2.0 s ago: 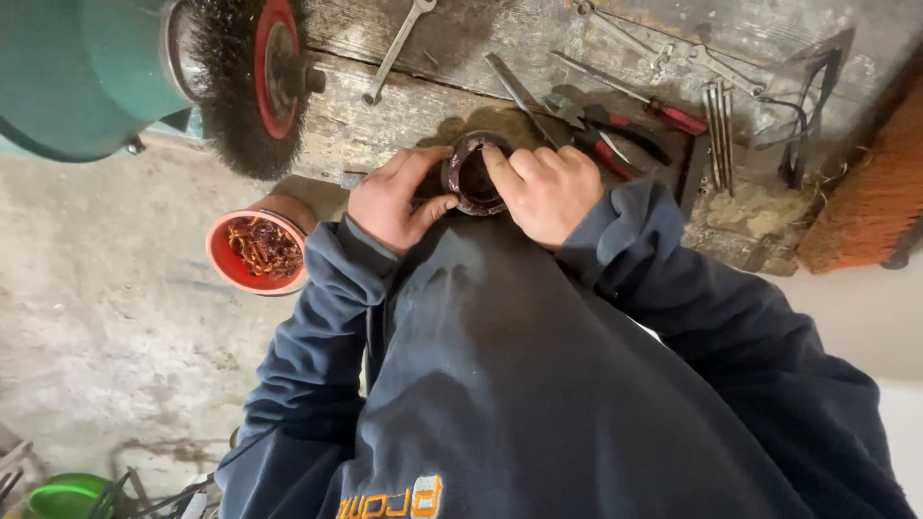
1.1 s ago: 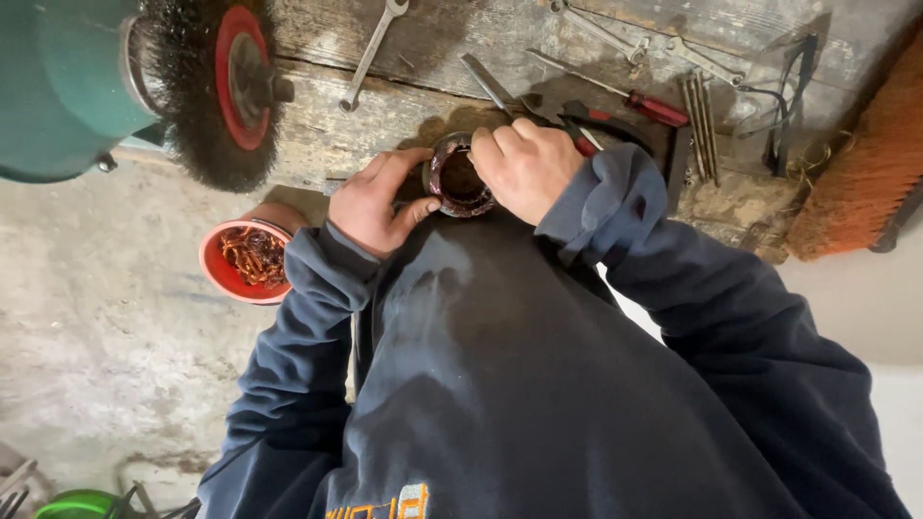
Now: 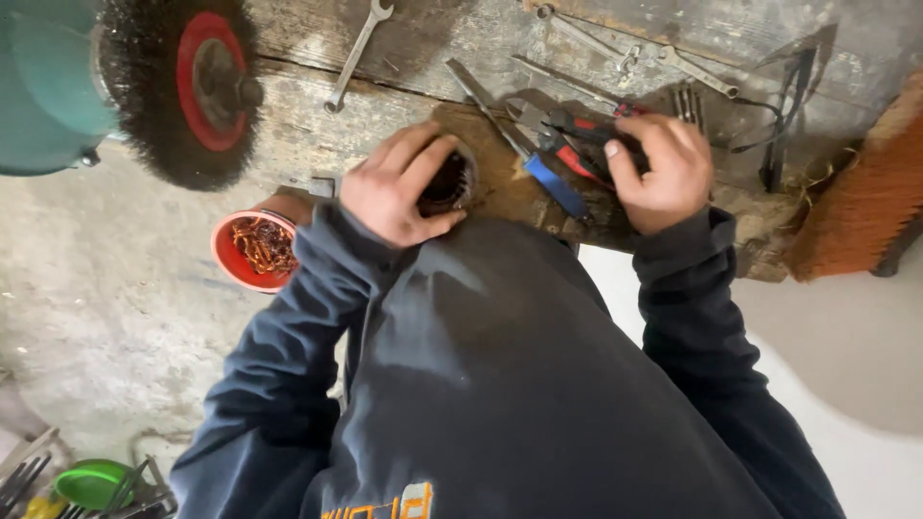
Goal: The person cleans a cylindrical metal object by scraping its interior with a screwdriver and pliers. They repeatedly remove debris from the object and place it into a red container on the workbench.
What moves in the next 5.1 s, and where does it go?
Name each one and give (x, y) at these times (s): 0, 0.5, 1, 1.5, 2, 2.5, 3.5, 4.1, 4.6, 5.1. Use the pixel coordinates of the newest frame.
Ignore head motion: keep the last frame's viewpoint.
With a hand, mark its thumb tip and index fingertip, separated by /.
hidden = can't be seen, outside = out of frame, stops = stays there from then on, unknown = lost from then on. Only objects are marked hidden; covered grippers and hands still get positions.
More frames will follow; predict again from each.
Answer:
cylindrical metal stator with copper windings: (440, 176) (431, 173) (434, 182) (436, 189) (411, 194) (427, 188) (434, 182) (437, 182) stops
blue-handled flat screwdriver: (519, 147) (529, 142) (523, 152) (589, 274) (526, 237) (537, 228) (530, 259) (520, 264) (516, 252) (514, 255)
left hand: (458, 224)/(458, 148) (449, 228)/(406, 128) (442, 234)/(427, 139) (443, 236)/(424, 150) (430, 230)/(407, 141) (451, 224)/(418, 156) (449, 220)/(427, 144) (450, 217)/(434, 143) (456, 211)/(436, 144) (436, 215)/(436, 139)
right hand: (614, 141)/(625, 131) (552, 205)/(559, 180) (554, 207)/(558, 178) (547, 312)/(563, 290) (531, 298)/(543, 274) (569, 276)/(579, 249) (556, 294)/(566, 276) (541, 295)/(548, 272) (532, 283)/(541, 263) (524, 289)/(536, 268)

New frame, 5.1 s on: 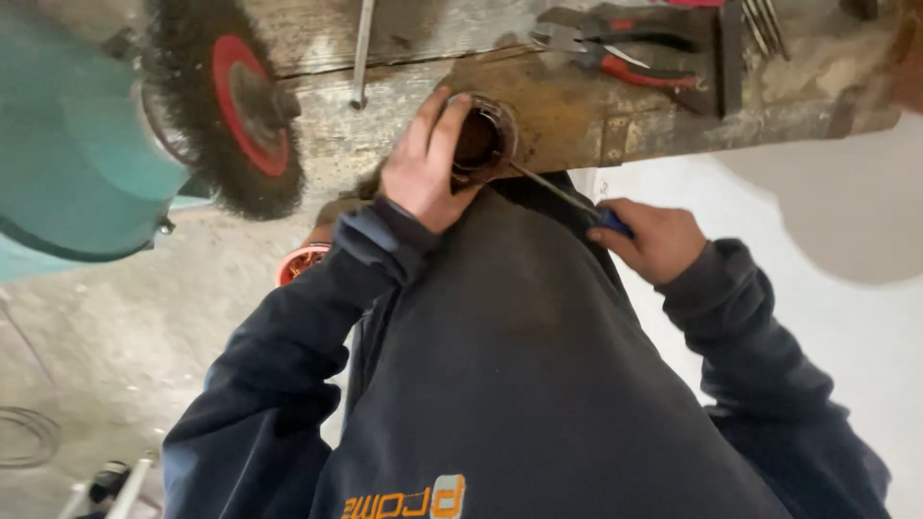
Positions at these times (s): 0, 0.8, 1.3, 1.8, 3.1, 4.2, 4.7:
cylindrical metal stator with copper windings: (477, 138) (482, 142) (485, 144) (486, 143) (494, 156) (515, 153) (517, 134)
blue-handled flat screwdriver: (574, 202) (589, 205) (597, 182) (602, 178) (652, 191) (626, 157) (657, 143)
left hand: (480, 182)/(462, 96) (493, 174)/(496, 91) (492, 177)/(498, 90) (494, 175)/(499, 90) (514, 168)/(522, 109) (528, 163)/(542, 100) (533, 171)/(525, 72)
right hand: (593, 237)/(600, 213) (606, 237)/(645, 235) (621, 209)/(647, 205) (623, 205)/(627, 180) (798, 279)/(717, 255) (806, 216)/(756, 255) (903, 123)/(827, 165)

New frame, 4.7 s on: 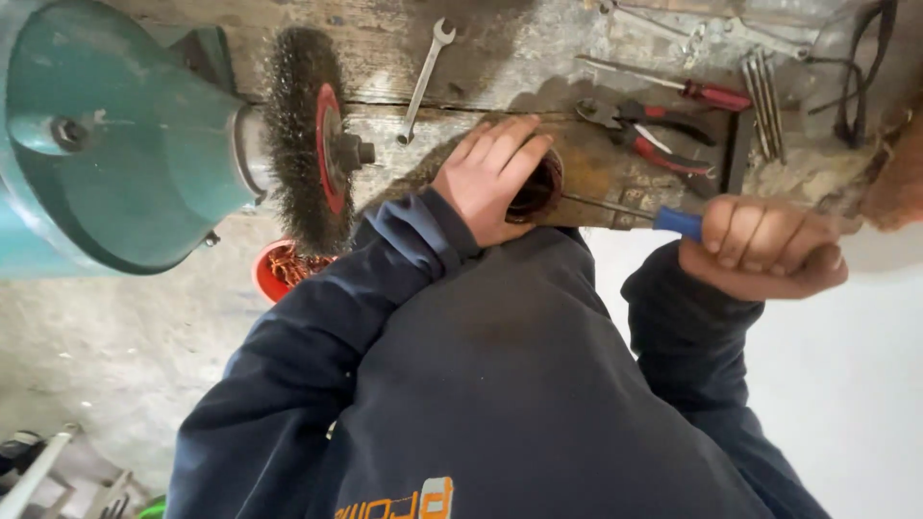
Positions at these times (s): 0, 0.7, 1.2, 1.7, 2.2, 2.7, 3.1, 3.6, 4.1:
cylindrical metal stator with copper windings: (528, 183) (530, 189) (525, 187) (515, 199) (527, 192) (540, 179) (529, 169) (533, 171) (537, 168)
blue-handled flat screwdriver: (646, 215) (580, 182) (535, 281) (575, 312) (584, 237) (499, 225) (527, 302) (533, 196) (409, 220)
left hand: (534, 218)/(547, 133) (526, 213)/(556, 151) (542, 213)/(554, 136) (528, 228)/(538, 150) (533, 217)/(551, 159) (552, 203)/(560, 137) (553, 202)/(547, 111) (551, 197)/(546, 122) (560, 185)/(539, 104)
right hand: (843, 248)/(781, 267) (718, 279)/(727, 301) (591, 319)/(612, 334) (734, 346)/(670, 322) (631, 376)/(671, 349) (479, 335)/(546, 330) (576, 320)/(624, 318) (630, 311)/(673, 306) (496, 282)/(532, 290)

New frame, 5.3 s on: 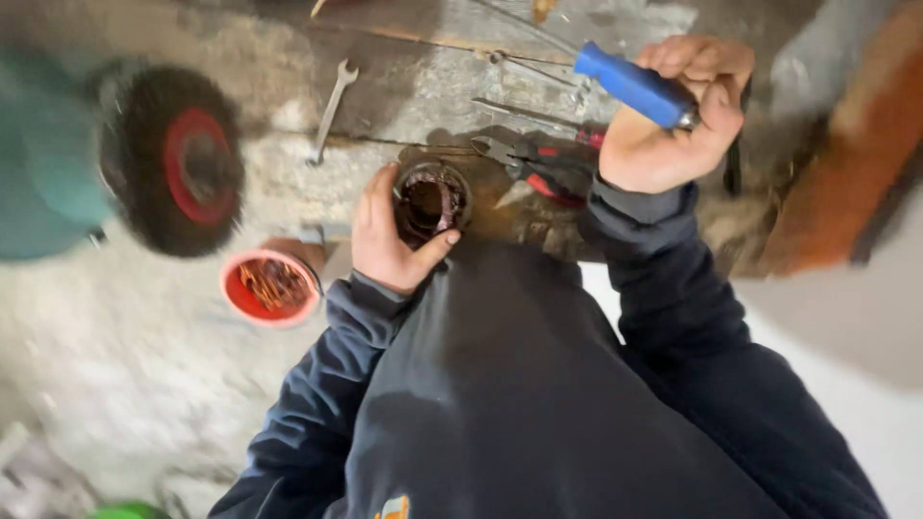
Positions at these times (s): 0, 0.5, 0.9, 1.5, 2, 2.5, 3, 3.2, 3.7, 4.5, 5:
cylindrical metal stator with copper windings: (430, 203) (400, 201) (445, 206) (445, 206) (427, 225) (397, 274) (430, 287) (428, 267) (422, 243) (429, 252) (384, 192)
blue-handled flat screwdriver: (580, 56) (552, 55) (543, 72) (543, 72) (543, 72) (543, 72) (543, 72) (543, 72) (543, 72) (543, 72) (560, 73)
left hand: (454, 234)/(390, 165) (419, 214)/(355, 181) (461, 239)/(435, 162) (456, 224)/(426, 165) (424, 228)/(393, 195) (387, 296)/(349, 224) (450, 348)/(421, 240) (452, 324)/(408, 217) (432, 278)/(384, 179) (431, 282)/(407, 202) (398, 209)/(343, 163)
right hand: (724, 95)/(702, 73) (642, 68)/(635, 62) (508, 210)/(508, 142) (445, 238)/(432, 162) (441, 243)/(427, 167) (411, 309)/(400, 206) (439, 319)/(414, 224) (434, 306)/(414, 216) (427, 272)/(416, 199) (430, 267)/(426, 211) (573, 113)/(592, 76)

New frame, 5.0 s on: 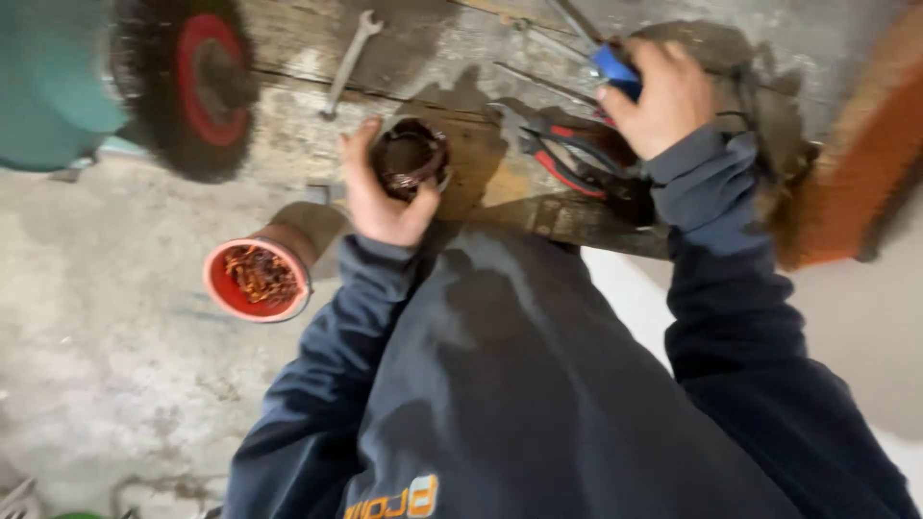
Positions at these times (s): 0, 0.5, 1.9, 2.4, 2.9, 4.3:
cylindrical metal stator with copper windings: (410, 160) (417, 177) (439, 177) (438, 179) (437, 179) (428, 184)
blue-handled flat screwdriver: (597, 46) (630, 73) (540, 285) (537, 283) (518, 297) (495, 292)
left hand: (421, 180)/(372, 125) (451, 217)/(372, 142) (445, 224)/(426, 134) (447, 224)/(428, 136) (446, 220)/(427, 136) (441, 220)/(415, 142)
right hand: (603, 91)/(625, 53) (651, 114)/(662, 102) (564, 335)/(570, 299) (562, 333)/(572, 298) (534, 349)/(550, 311) (518, 349)/(537, 298)

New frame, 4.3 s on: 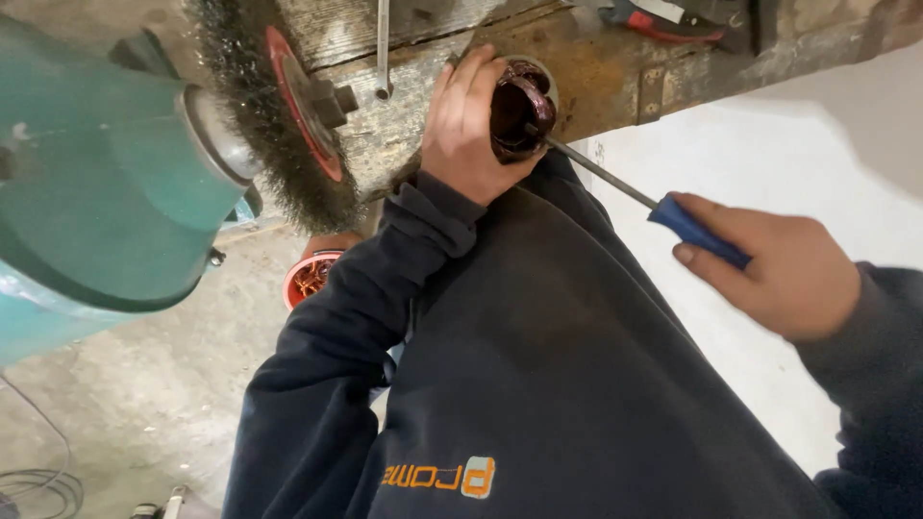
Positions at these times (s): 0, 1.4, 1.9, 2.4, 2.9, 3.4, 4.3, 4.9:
cylindrical metal stator with copper windings: (518, 108) (517, 108) (524, 106) (530, 119) (542, 105) (531, 111) stops
blue-handled flat screwdriver: (642, 199) (541, 191) (648, 154) (594, 131) (577, 130) (635, 121) (534, 197) (616, 111)
left hand: (538, 146)/(498, 61) (527, 137)/(517, 53) (539, 144)/(525, 51) (545, 152)/(534, 60) (561, 141)/(542, 50) (540, 158)/(540, 57) (520, 110)/(531, 50) (555, 145)/(532, 46)
right hand: (672, 258)/(678, 198) (490, 362)/(559, 316) (749, 242)/(732, 249) (656, 186)/(655, 183) (534, 247)/(594, 239) (696, 181)/(702, 194) (477, 243)/(536, 232) (651, 104)/(642, 129)

